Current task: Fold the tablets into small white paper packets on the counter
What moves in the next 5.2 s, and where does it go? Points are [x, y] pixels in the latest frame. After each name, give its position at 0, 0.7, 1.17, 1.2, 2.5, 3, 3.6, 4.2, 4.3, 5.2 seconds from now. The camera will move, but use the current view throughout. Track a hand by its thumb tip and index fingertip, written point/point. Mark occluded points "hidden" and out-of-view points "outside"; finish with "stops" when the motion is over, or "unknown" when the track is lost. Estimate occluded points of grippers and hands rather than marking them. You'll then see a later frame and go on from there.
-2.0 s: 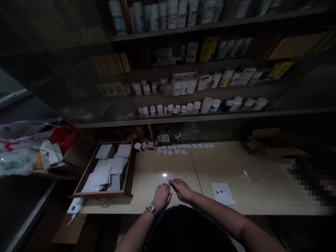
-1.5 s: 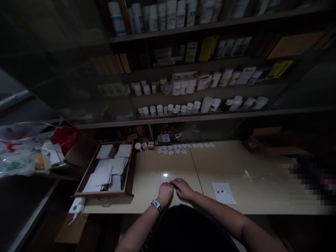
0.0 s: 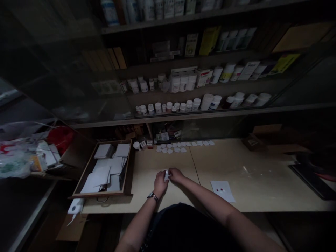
small folded white paper packet: [166, 176] [167, 176] [169, 181] [169, 181] [169, 182] [169, 180] [168, 178] [169, 177] [170, 175] [180, 162]
left hand: [166, 180]/[167, 172] [165, 180]/[167, 176] [167, 183]/[169, 181] [167, 183]/[169, 181] [167, 183]/[168, 182] [169, 182]/[170, 184] [165, 180]/[167, 180] [165, 188]/[168, 178] [168, 191]/[168, 179] [164, 185]/[166, 179]
right hand: [170, 178]/[169, 176] [171, 179]/[170, 178] [171, 181]/[172, 182] [171, 181]/[172, 182] [171, 183]/[169, 182] [171, 182]/[170, 183] [171, 180]/[169, 178] [173, 178]/[169, 175] [173, 182]/[168, 177] [183, 165]/[181, 164]

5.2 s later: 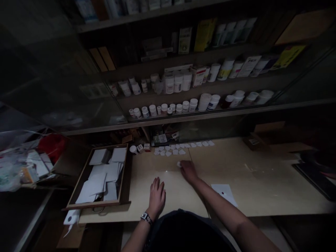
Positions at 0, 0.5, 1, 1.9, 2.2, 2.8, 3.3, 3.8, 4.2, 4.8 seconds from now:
small folded white paper packet: [179, 165] [188, 150] stops
white paper square with tablets: [224, 194] [223, 194] [222, 194] [168, 180] [164, 181] stops
left hand: [163, 190]/[164, 183] [163, 186]/[165, 180] [164, 190]/[166, 184] [160, 197]/[162, 190] [166, 199]/[167, 190] [163, 197]/[167, 191] [166, 197]/[167, 193] [164, 195]/[166, 197] [162, 190]/[165, 191] [158, 183]/[161, 181]
right hand: [182, 168]/[179, 167] [192, 154]/[190, 153] [229, 200]/[226, 197] [174, 190]/[173, 188] [172, 193]/[170, 190] [171, 190]/[168, 188] [171, 190]/[167, 187] [171, 189]/[168, 188] [170, 190]/[168, 189] [168, 181]/[168, 182]

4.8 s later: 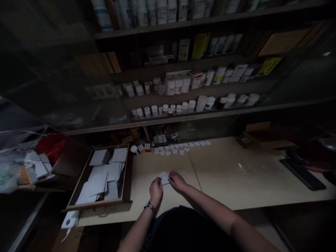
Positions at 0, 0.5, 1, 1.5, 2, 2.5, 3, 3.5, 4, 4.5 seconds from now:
left hand: [159, 182]/[162, 180] [160, 183]/[163, 178] [167, 189]/[166, 178] [167, 192]/[166, 181] [159, 192]/[163, 184] [162, 192]/[164, 182] [164, 193]/[164, 183] [165, 193]/[165, 184] [163, 194]/[164, 185] [163, 200]/[165, 190]
right hand: [169, 179]/[169, 181] [169, 178]/[168, 178] [169, 177]/[168, 178] [169, 180]/[167, 179] [165, 186]/[165, 185] [168, 185]/[167, 184] [168, 182]/[167, 183] [169, 188]/[162, 183] [168, 185]/[164, 183] [168, 185]/[165, 184]

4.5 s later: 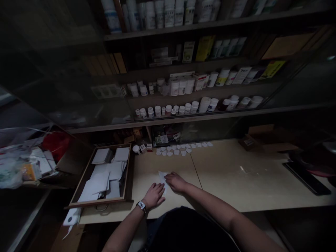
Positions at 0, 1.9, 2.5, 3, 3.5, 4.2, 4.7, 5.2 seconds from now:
left hand: [164, 200]/[166, 190] [163, 193]/[162, 194] [164, 196]/[163, 196] [164, 189]/[165, 189] [161, 187]/[165, 182] [160, 180]/[158, 172] [160, 178]/[160, 173] [161, 180]/[163, 175]
right hand: [169, 185]/[166, 184] [170, 185]/[166, 185] [169, 185]/[166, 185] [168, 188]/[165, 184] [167, 185]/[165, 184] [166, 179]/[166, 181] [166, 178]/[166, 180] [166, 180]/[163, 178]

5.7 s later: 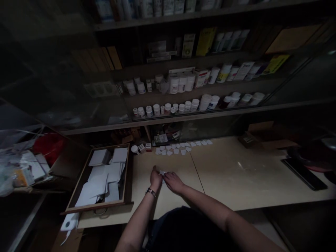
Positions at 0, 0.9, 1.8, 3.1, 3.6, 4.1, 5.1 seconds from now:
white paper square with tablets: [162, 176] [163, 178] [164, 174] [166, 176] [166, 176] [168, 179] [170, 180]
left hand: [159, 176]/[155, 166] [160, 177]/[161, 176] [163, 173]/[163, 176] [165, 174]/[163, 175] [165, 173]/[163, 174] [166, 178]/[164, 174] [167, 177]/[166, 180]
right hand: [166, 182]/[162, 178] [165, 180]/[162, 174] [164, 175]/[164, 175] [165, 174]/[164, 172] [167, 175]/[162, 175] [165, 172]/[164, 173] [165, 173]/[168, 176]

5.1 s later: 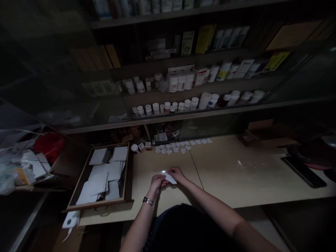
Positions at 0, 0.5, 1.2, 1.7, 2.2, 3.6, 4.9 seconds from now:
left hand: [167, 176]/[165, 178] [168, 177]/[165, 179] [166, 175]/[165, 176] [165, 177]/[165, 175] [169, 182]/[169, 180] [167, 184]/[170, 178] [170, 191]/[170, 181]
right hand: [165, 171]/[168, 174] [164, 173]/[168, 176] [165, 172]/[168, 174] [169, 175]/[168, 177] [169, 174]/[168, 176] [177, 190]/[170, 183] [172, 186]/[172, 188]

